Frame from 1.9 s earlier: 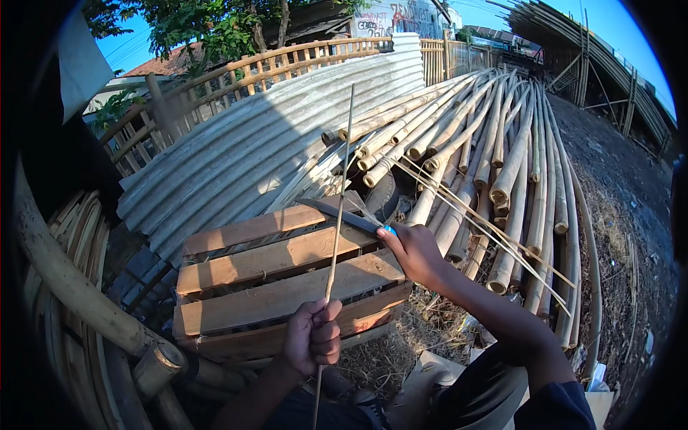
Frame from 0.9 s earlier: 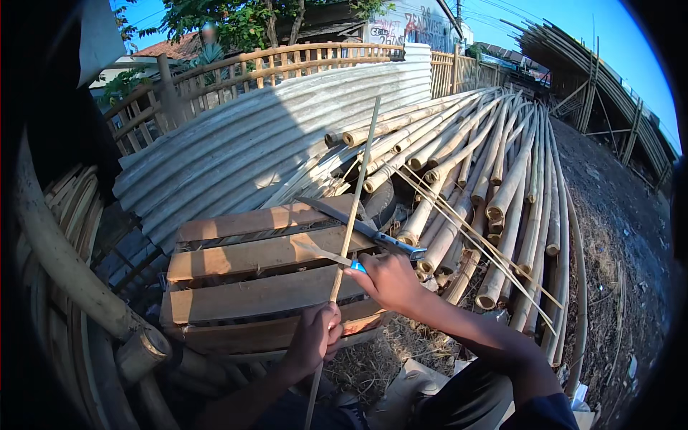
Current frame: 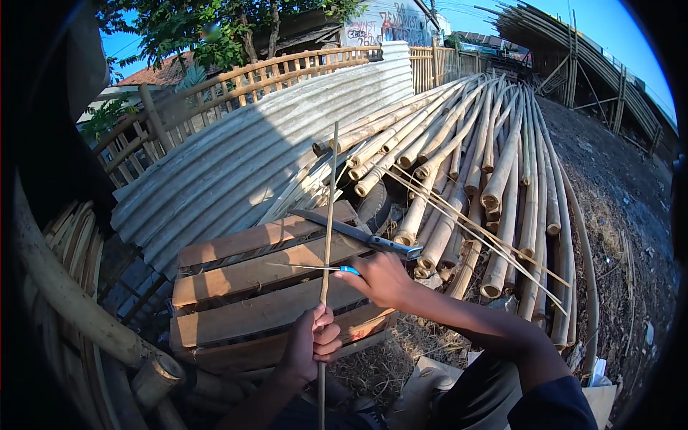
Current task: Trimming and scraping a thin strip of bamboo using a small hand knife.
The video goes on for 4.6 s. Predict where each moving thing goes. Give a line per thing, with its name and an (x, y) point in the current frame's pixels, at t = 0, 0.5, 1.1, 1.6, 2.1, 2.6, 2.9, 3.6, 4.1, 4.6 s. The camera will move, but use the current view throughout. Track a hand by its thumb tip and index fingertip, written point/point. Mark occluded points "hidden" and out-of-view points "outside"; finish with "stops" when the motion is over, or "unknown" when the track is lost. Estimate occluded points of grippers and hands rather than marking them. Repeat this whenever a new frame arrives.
thin bamboo strip: (326, 274) (332, 267) (328, 269) (327, 274) (333, 283) (333, 281) (327, 282) (332, 288) (334, 276) (328, 278)
small blue-handled knife: (335, 269) (340, 267) (333, 302) (331, 302) (355, 259) (353, 256) (334, 296) (344, 279) (334, 284) (338, 275)
left hand: (323, 306)/(322, 327) (335, 305)/(353, 316) (324, 308)/(329, 330) (330, 309)/(333, 329) (328, 312)/(328, 335) (328, 313)/(327, 336) (326, 307)/(325, 331) (332, 307)/(330, 328) (331, 301)/(332, 323) (325, 296)/(325, 320)
right hand: (339, 282)/(359, 274) (331, 295)/(354, 295) (338, 306)/(353, 302) (332, 312)/(353, 306) (352, 276)/(368, 278) (352, 266)/(369, 274) (336, 310)/(353, 302) (345, 294)/(365, 288) (337, 295)/(358, 288) (339, 286)/(361, 281)

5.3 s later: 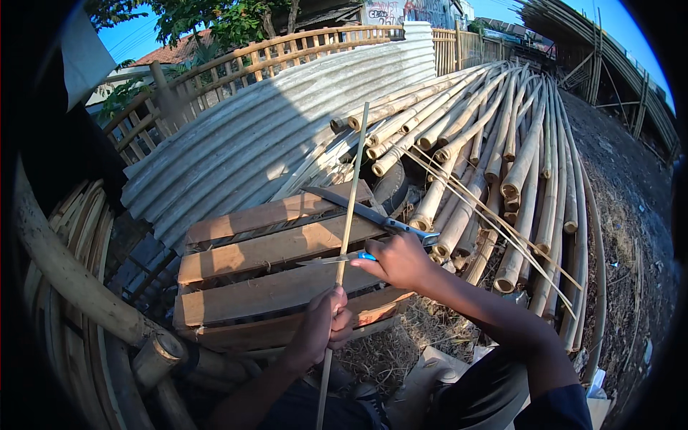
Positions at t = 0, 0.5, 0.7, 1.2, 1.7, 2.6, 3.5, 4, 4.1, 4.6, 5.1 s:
thin bamboo strip: (342, 266) (346, 270) (362, 273) (347, 251) (342, 263) (356, 247) (378, 259) (358, 269) (361, 268) (356, 266) (384, 267)
small blue-handled knife: (354, 256) (360, 228) (403, 178) (357, 274) (348, 286) (351, 290) (387, 223) (379, 221) (379, 235) (360, 261) (431, 192)
left hand: (335, 288)/(338, 308) (344, 291)/(340, 312) (356, 308)/(350, 331) (339, 290)/(352, 299) (346, 299)/(342, 298) (346, 305)/(345, 305) (359, 299)/(380, 299) (355, 306)/(357, 323) (357, 309)/(360, 326) (353, 306)/(356, 318) (372, 312)/(375, 328)
right hand: (354, 268)/(378, 259) (360, 240)/(384, 241) (400, 181)/(416, 198) (360, 283)/(373, 283) (348, 289)/(370, 293) (355, 293)/(373, 284) (374, 243)/(382, 252) (378, 229)/(397, 237) (375, 240)/(396, 254) (355, 274)/(385, 260) (428, 198)/(437, 216)

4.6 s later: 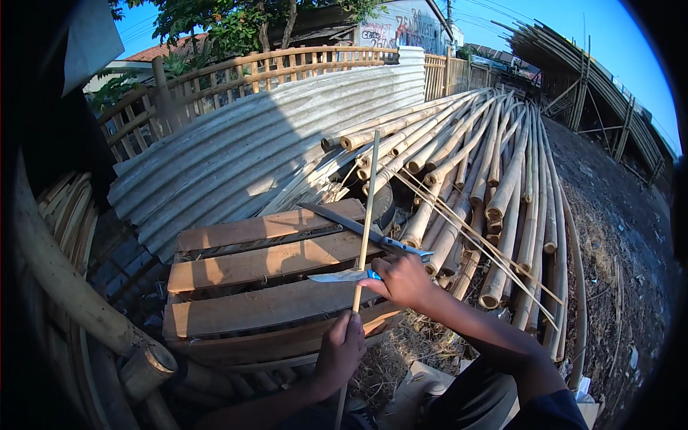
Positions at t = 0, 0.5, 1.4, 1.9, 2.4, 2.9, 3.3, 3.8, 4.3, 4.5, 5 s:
thin bamboo strip: (360, 279) (389, 281) (362, 274) (360, 273) (365, 277) (392, 275) (363, 275) (358, 277) (356, 278) (364, 281) (360, 273)
small blue-handled knife: (362, 275) (433, 212) (369, 278) (367, 273) (393, 236) (402, 235) (379, 265) (362, 269) (379, 254) (378, 273) (361, 295)
left hand: (357, 318)/(359, 331) (377, 324)/(380, 339) (359, 317)/(364, 335) (356, 316)/(362, 331) (360, 313)/(361, 330) (375, 324)/(383, 334) (360, 312)/(361, 326) (355, 309)/(358, 323) (353, 316)/(355, 329) (360, 322)/(363, 336) (349, 307)/(355, 325)
right hand: (358, 287)/(385, 275) (431, 218)/(437, 235) (371, 287)/(385, 286) (367, 282)/(384, 278) (398, 238)/(405, 250) (400, 242)/(396, 260) (376, 272)/(387, 277) (361, 278)/(383, 278) (377, 260)/(390, 267) (375, 276)/(394, 287) (363, 300)/(381, 303)

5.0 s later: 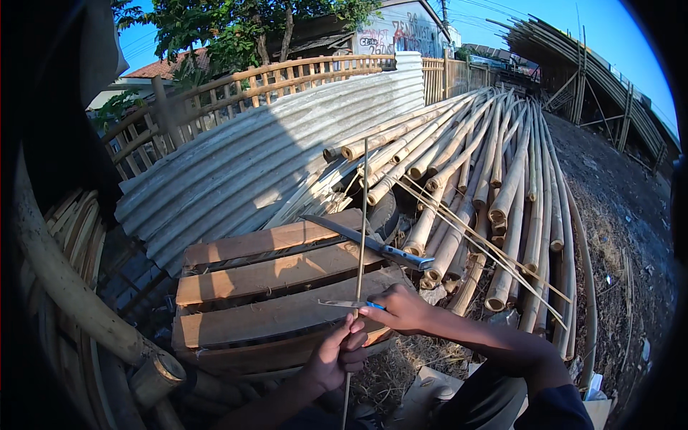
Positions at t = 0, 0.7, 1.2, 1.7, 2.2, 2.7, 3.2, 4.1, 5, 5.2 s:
thin bamboo strip: (359, 284) (360, 281) (352, 277) (353, 279) (355, 276) (383, 269) (357, 284) (370, 296) (376, 298) (376, 298)
small blue-handled knife: (362, 304) (356, 317) (354, 315) (357, 313) (354, 318) (384, 274) (370, 289) (385, 269) (385, 273) (373, 310)
left hand: (350, 316)/(355, 335) (346, 320)/(350, 337) (350, 320)/(357, 338) (352, 324)/(356, 332) (356, 328)/(359, 335) (371, 321)/(381, 338) (351, 310)/(356, 332) (366, 336)/(367, 355) (365, 324)/(376, 317) (367, 328)/(375, 321)
right hand: (364, 310)/(383, 312) (358, 324)/(371, 327) (356, 322)/(373, 318) (356, 320)/(372, 320) (354, 326)/(374, 320) (372, 292)/(386, 301) (371, 294)/(381, 312) (383, 276)/(402, 281) (387, 279)/(395, 296) (376, 314)/(390, 306)

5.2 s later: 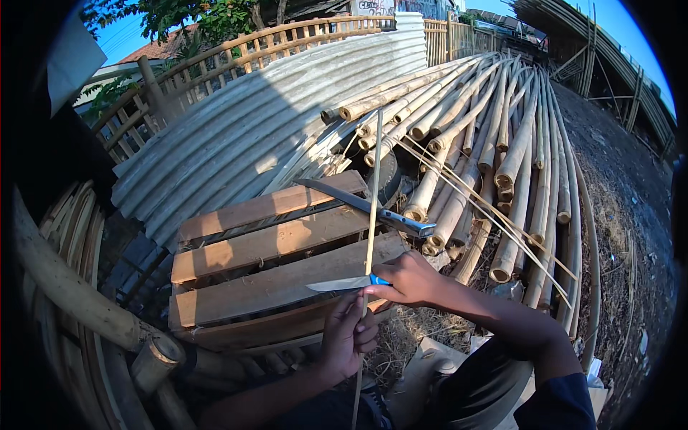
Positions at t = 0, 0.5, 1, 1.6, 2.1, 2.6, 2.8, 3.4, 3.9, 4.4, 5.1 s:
thin bamboo strip: (369, 269) (362, 279) (362, 282) (358, 270) (378, 274) (354, 282) (345, 288) (357, 294) (359, 298) (356, 286) (349, 286)
small blue-handled knife: (367, 281) (376, 240) (384, 216) (372, 256) (408, 203) (357, 262) (365, 259) (357, 290) (362, 268) (369, 269) (361, 274)
left hand: (359, 301)/(368, 293) (354, 302)/(362, 297) (355, 309)/(360, 308) (348, 299)/(360, 293) (365, 303)/(381, 298) (350, 287)/(366, 304) (341, 287)/(349, 310) (355, 299)/(359, 323) (358, 301)/(361, 323) (355, 291)/(361, 313) (342, 282)/(351, 307)
right hand: (368, 286)/(385, 277) (371, 247)/(389, 256) (380, 225)/(396, 240) (371, 269)/(388, 259) (405, 208)/(403, 236) (360, 269)/(374, 274) (367, 262)/(381, 275) (358, 296)/(378, 289) (362, 277)/(383, 276) (361, 282)/(378, 283) (361, 281)/(376, 284)

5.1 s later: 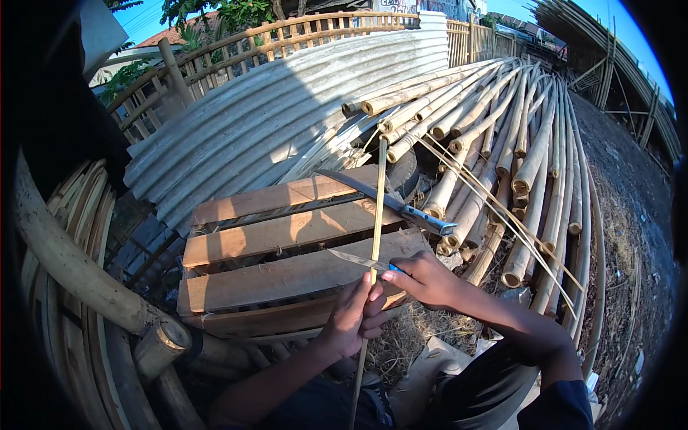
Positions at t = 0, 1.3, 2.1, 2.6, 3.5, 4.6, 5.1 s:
thin bamboo strip: (373, 278) (386, 290) (393, 286) (381, 298) (373, 295) (377, 295) (373, 299)
small blue-handled knife: (385, 267) (421, 206) (449, 186) (401, 237) (435, 196) (390, 254) (388, 233)
left hand: (366, 274)/(373, 299) (379, 293)/(379, 321) (385, 287)/(389, 313) (379, 285)/(389, 274) (370, 282)/(382, 269) (377, 291)/(383, 286) (375, 294)/(380, 287)
right hand: (386, 274)/(398, 278) (420, 206)/(431, 227) (424, 214)/(444, 218) (400, 244)/(405, 265) (436, 203)/(437, 229) (387, 260)/(407, 253) (390, 232)/(411, 232)

